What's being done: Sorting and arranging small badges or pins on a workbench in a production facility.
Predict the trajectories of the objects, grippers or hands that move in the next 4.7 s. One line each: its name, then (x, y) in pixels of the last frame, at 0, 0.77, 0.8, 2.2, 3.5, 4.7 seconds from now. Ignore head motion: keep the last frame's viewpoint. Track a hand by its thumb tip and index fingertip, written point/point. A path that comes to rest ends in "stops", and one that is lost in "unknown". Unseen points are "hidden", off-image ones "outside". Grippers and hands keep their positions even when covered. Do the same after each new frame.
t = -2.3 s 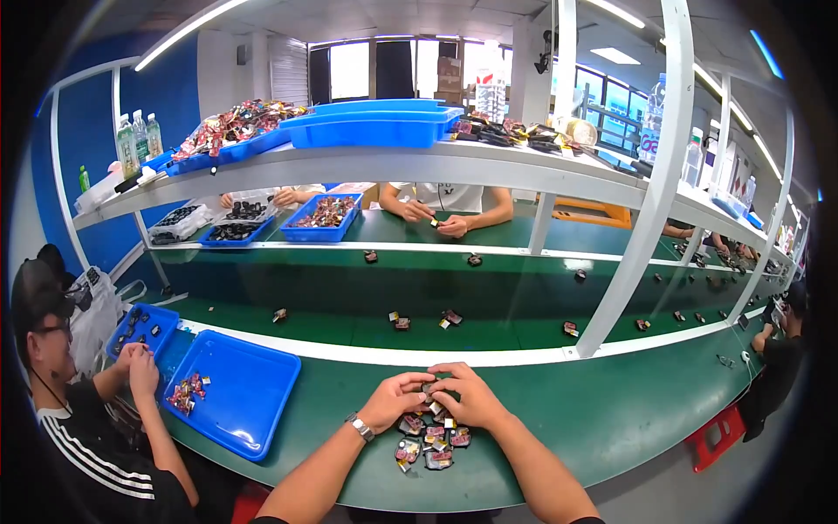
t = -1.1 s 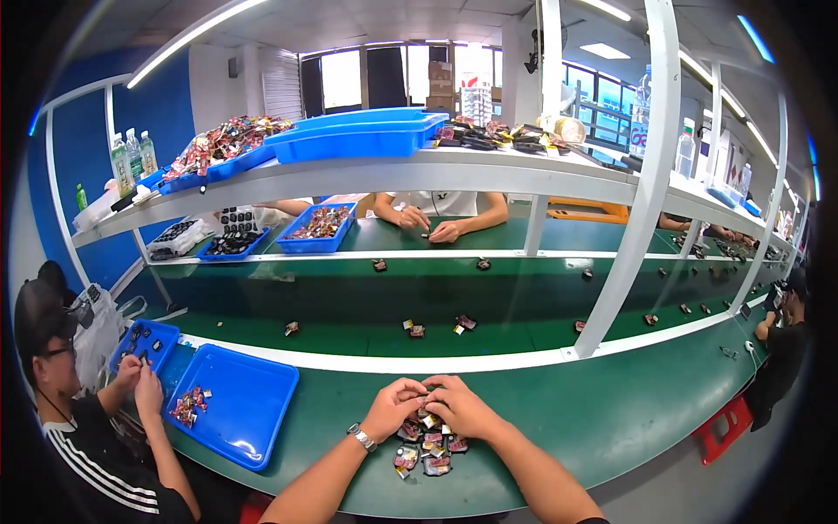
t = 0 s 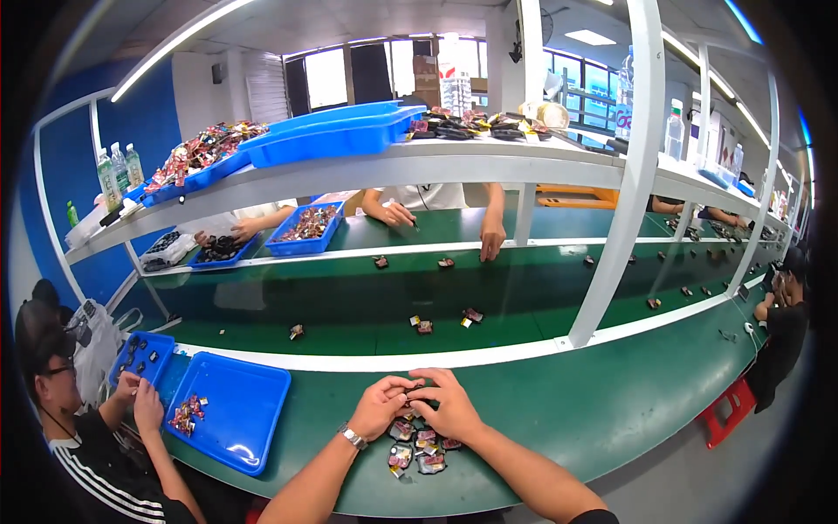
small black electronic module: (412, 389) (416, 388) (414, 388) (403, 394) (493, 335) (493, 335)
small black module with yellow-tipped battery: (473, 316) (473, 316) (473, 316) (473, 316) (525, 311) (449, 386)
small black module with yellow-tipped battery: (423, 326) (423, 326) (423, 326) (423, 326) (423, 326) (472, 325)
right hand: (414, 405)/(410, 396) (421, 397)/(417, 387) (422, 394)/(418, 385) (420, 394)/(416, 389) (527, 321)/(532, 304) (488, 330)/(502, 309)

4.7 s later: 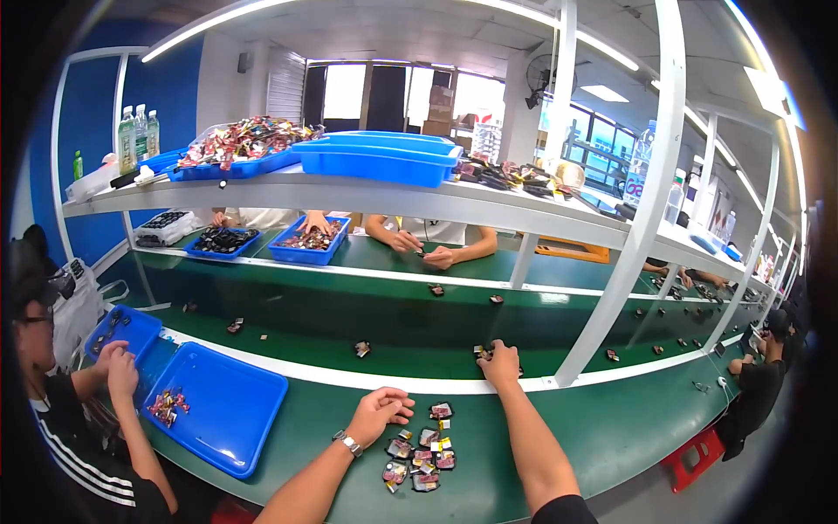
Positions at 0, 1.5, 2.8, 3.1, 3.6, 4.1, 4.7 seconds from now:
small black module with yellow-tipped battery: (484, 355) (427, 403) (438, 401) (445, 400) (460, 402) stops
right hand: (478, 364)/(493, 346) (411, 411)/(411, 405) (412, 417)/(412, 413) (410, 423)/(409, 418) (403, 419)/(403, 410) (402, 419)/(400, 411) (406, 413)/(406, 405)

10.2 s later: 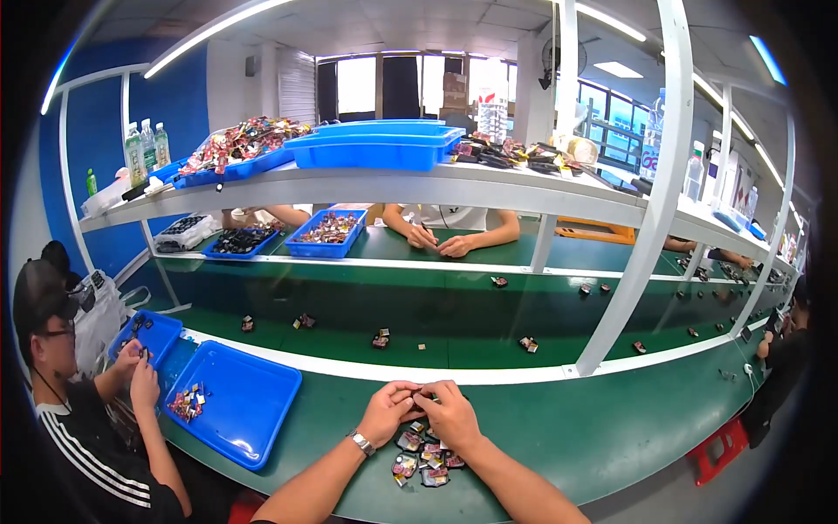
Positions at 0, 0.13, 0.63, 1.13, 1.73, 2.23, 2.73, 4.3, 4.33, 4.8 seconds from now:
small black module with yellow-tipped battery: (422, 396) (423, 393) (434, 392) (491, 353) (526, 361) stops
small black module with yellow-tipped battery: (528, 345) (528, 345) (528, 345) (528, 345) (566, 341) (517, 410) (522, 408) (421, 398) (422, 399) (429, 397)
left hand: (411, 399)/(416, 388) (410, 399)/(415, 388) (407, 398)/(408, 386) (410, 395)/(412, 379) (405, 395)/(408, 386) (421, 379)/(418, 381) (439, 340)/(427, 340) (428, 399)/(432, 388) stops
right hand: (427, 407)/(418, 398) (427, 406)/(418, 395) (419, 412)/(417, 397) (471, 358)/(475, 347) (541, 346)/(554, 336) (473, 381)/(490, 359) (478, 375)/(494, 354) (442, 400)/(443, 391) stops

